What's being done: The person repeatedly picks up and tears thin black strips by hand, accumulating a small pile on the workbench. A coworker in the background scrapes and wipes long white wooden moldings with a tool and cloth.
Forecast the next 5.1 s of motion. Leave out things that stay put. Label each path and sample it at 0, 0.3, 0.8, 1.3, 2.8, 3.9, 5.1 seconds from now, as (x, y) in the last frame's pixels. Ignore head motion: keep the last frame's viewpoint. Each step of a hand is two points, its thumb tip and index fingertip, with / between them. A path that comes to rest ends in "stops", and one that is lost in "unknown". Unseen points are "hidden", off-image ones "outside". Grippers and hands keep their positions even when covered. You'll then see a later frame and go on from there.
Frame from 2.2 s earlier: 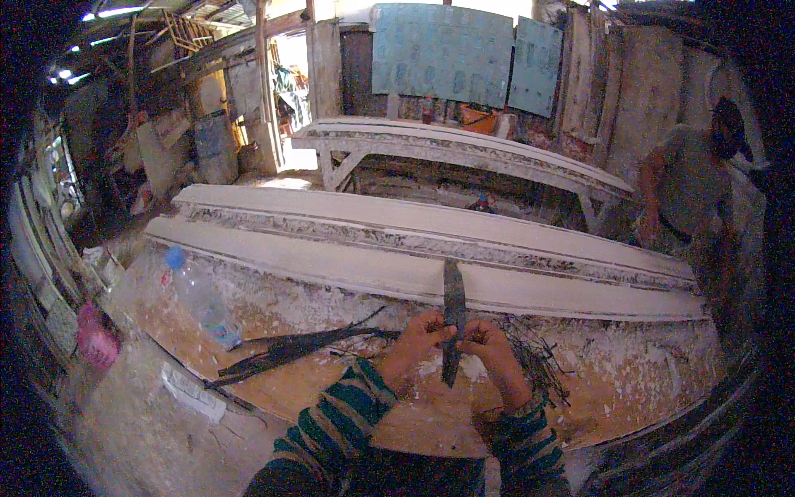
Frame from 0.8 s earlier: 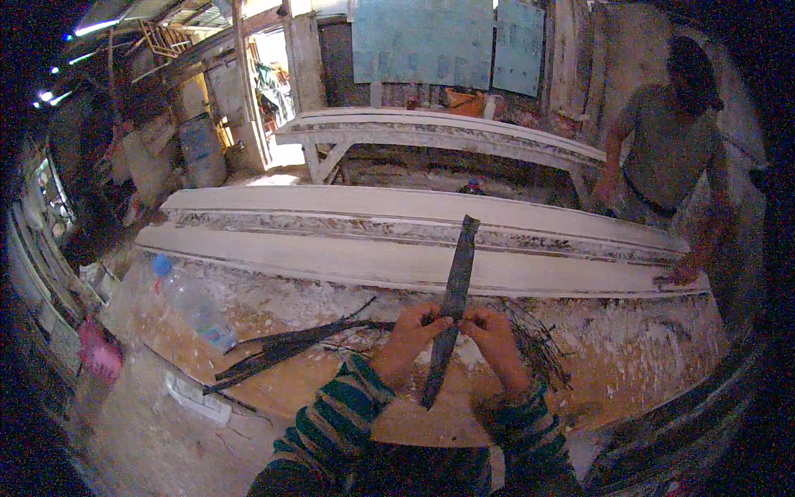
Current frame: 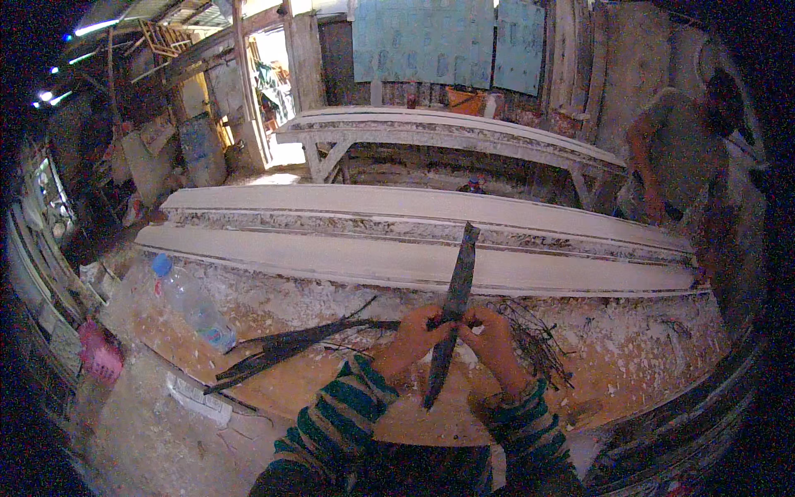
left hand: (452, 325)/(448, 321) (453, 328)/(451, 321) (454, 323)/(457, 321) (435, 314)/(440, 313) (449, 321)/(447, 315) stops

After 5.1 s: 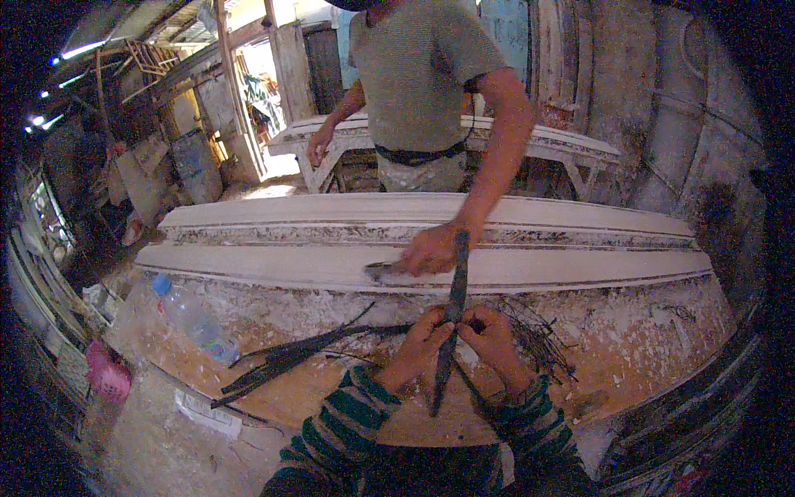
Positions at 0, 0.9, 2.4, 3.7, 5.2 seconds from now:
black strip: (453, 318) (386, 316) (448, 329) (453, 325) (454, 336)
left hand: (452, 327)/(455, 319) (317, 279)/(326, 276) (450, 329)/(446, 325) (448, 333)/(444, 332) (451, 330)/(444, 335)
right hand: (458, 327)/(464, 326) (470, 343)/(477, 338) (453, 329)/(454, 330) (454, 334)/(464, 329) (461, 327)/(465, 325)

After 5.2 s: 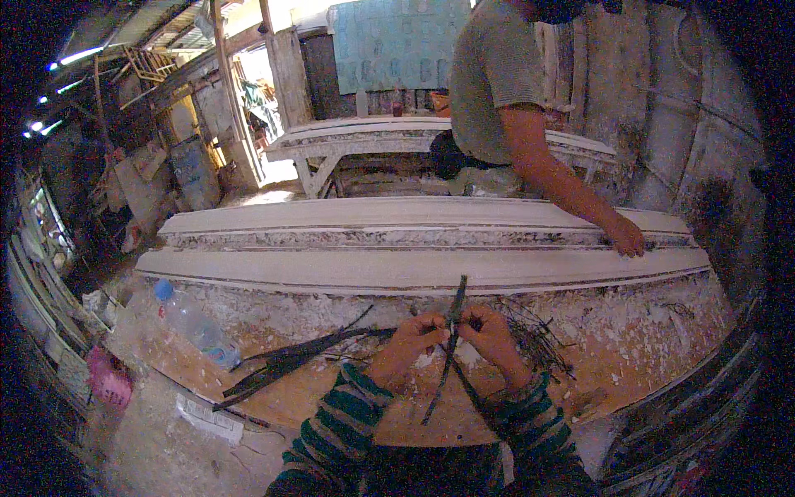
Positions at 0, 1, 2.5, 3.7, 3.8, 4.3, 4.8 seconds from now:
black strip: (452, 338) (450, 337) (337, 299) (458, 292) (461, 292) (465, 285) (458, 246)
left hand: (449, 332)/(442, 337) (450, 337)/(445, 338) (334, 290)/(343, 289) (411, 313)/(414, 310) (410, 311)/(412, 308) (401, 302)/(398, 300) (416, 306)/(416, 306)
right hand: (459, 329)/(464, 327) (458, 327)/(463, 322) (452, 356)/(456, 350) (528, 281)/(524, 279) (532, 278)/(528, 274) (541, 279)/(538, 269) (518, 288)/(519, 270)

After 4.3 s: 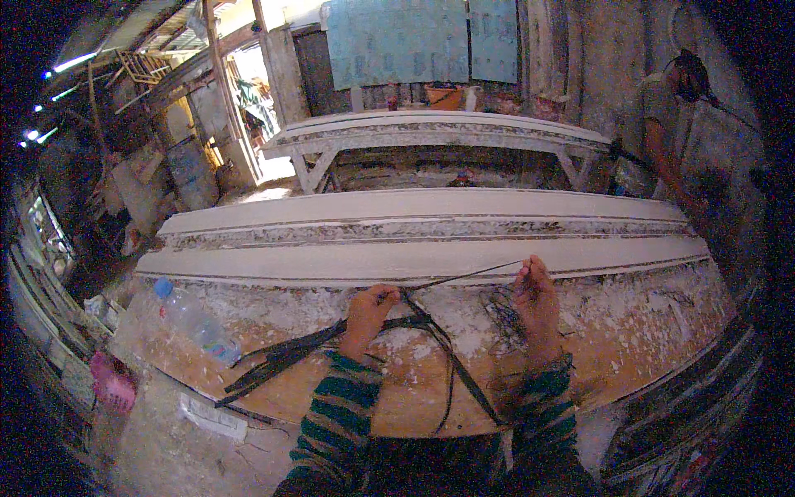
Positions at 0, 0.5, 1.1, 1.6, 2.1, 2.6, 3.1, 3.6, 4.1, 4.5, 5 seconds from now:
black strip: (462, 276) (454, 237) (440, 283) (459, 273) (455, 276) (461, 300) (468, 306) (430, 278) (430, 280) (422, 282) (407, 295)
left hand: (398, 294)/(395, 292) (413, 298)/(414, 298) (442, 314)/(440, 318) (441, 313)/(439, 315) (445, 316)/(443, 319) (448, 334)/(446, 332) (452, 344)/(450, 345) (433, 306)/(435, 309) (434, 308)/(436, 310) (434, 305)/(435, 307) (440, 310)/(441, 311)
right hand: (538, 269)/(534, 258) (515, 278)/(515, 259) (456, 309)/(453, 307) (451, 315)/(452, 312) (449, 313)/(454, 313) (472, 318)/(461, 284) (480, 303)/(476, 274) (449, 321)/(447, 309) (445, 323)/(442, 312) (443, 327)/(439, 317) (452, 308)/(454, 308)

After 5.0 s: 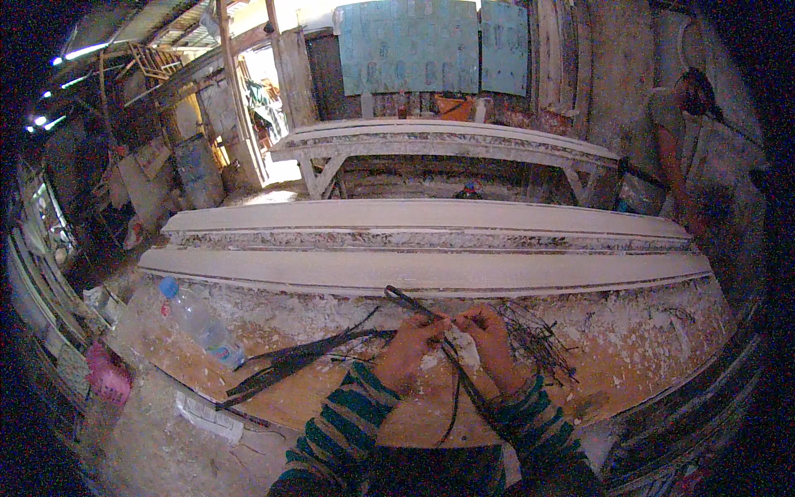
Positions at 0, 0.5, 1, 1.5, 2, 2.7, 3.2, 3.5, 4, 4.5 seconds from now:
black strip: (415, 306) (413, 305) (420, 294) (430, 299) (439, 302) (424, 298) (438, 300) (440, 298) (452, 300) (459, 301)
left hand: (447, 321)/(448, 323) (443, 322)/(443, 326) (438, 330)/(434, 329) (442, 341)/(441, 333) (445, 344)/(445, 335) (439, 340)/(425, 335) (439, 337)/(427, 332) (438, 331)/(429, 329) (436, 323)/(435, 322) (435, 324)/(436, 322)
right hand: (459, 321)/(461, 320) (450, 331)/(446, 323) (443, 338)/(439, 333) (444, 342)/(438, 348) (444, 346)/(437, 348) (444, 346)/(437, 343) (444, 338)/(439, 339) (449, 333)/(443, 334) (448, 330)/(448, 322) (448, 332)/(449, 324)

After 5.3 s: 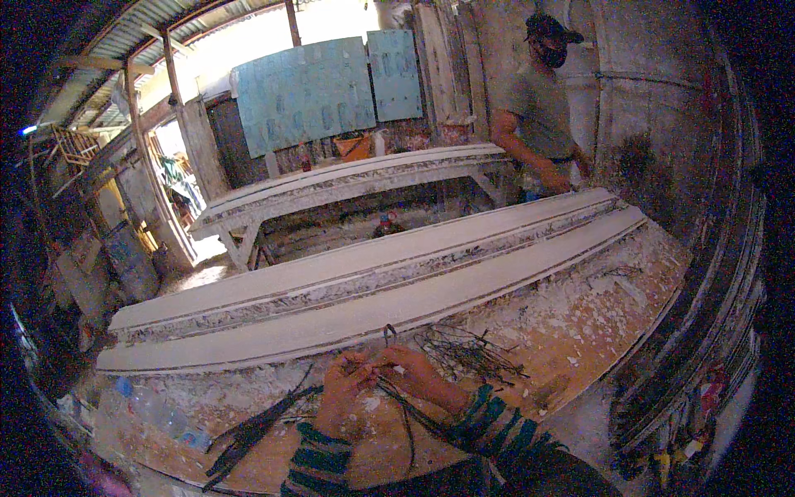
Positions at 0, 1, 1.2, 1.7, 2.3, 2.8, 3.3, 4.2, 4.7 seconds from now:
black strip: (385, 345) (377, 360) (379, 363) (374, 366) (377, 369) (375, 370) (381, 380) (379, 368) (382, 376)
left hand: (368, 367)/(363, 359) (382, 379)/(380, 372) (383, 374)/(377, 368) (377, 370)/(364, 358) (376, 370)/(364, 357) (373, 369)/(364, 363) (372, 369)/(368, 365) (376, 368)/(373, 362) (380, 372)/(378, 367)

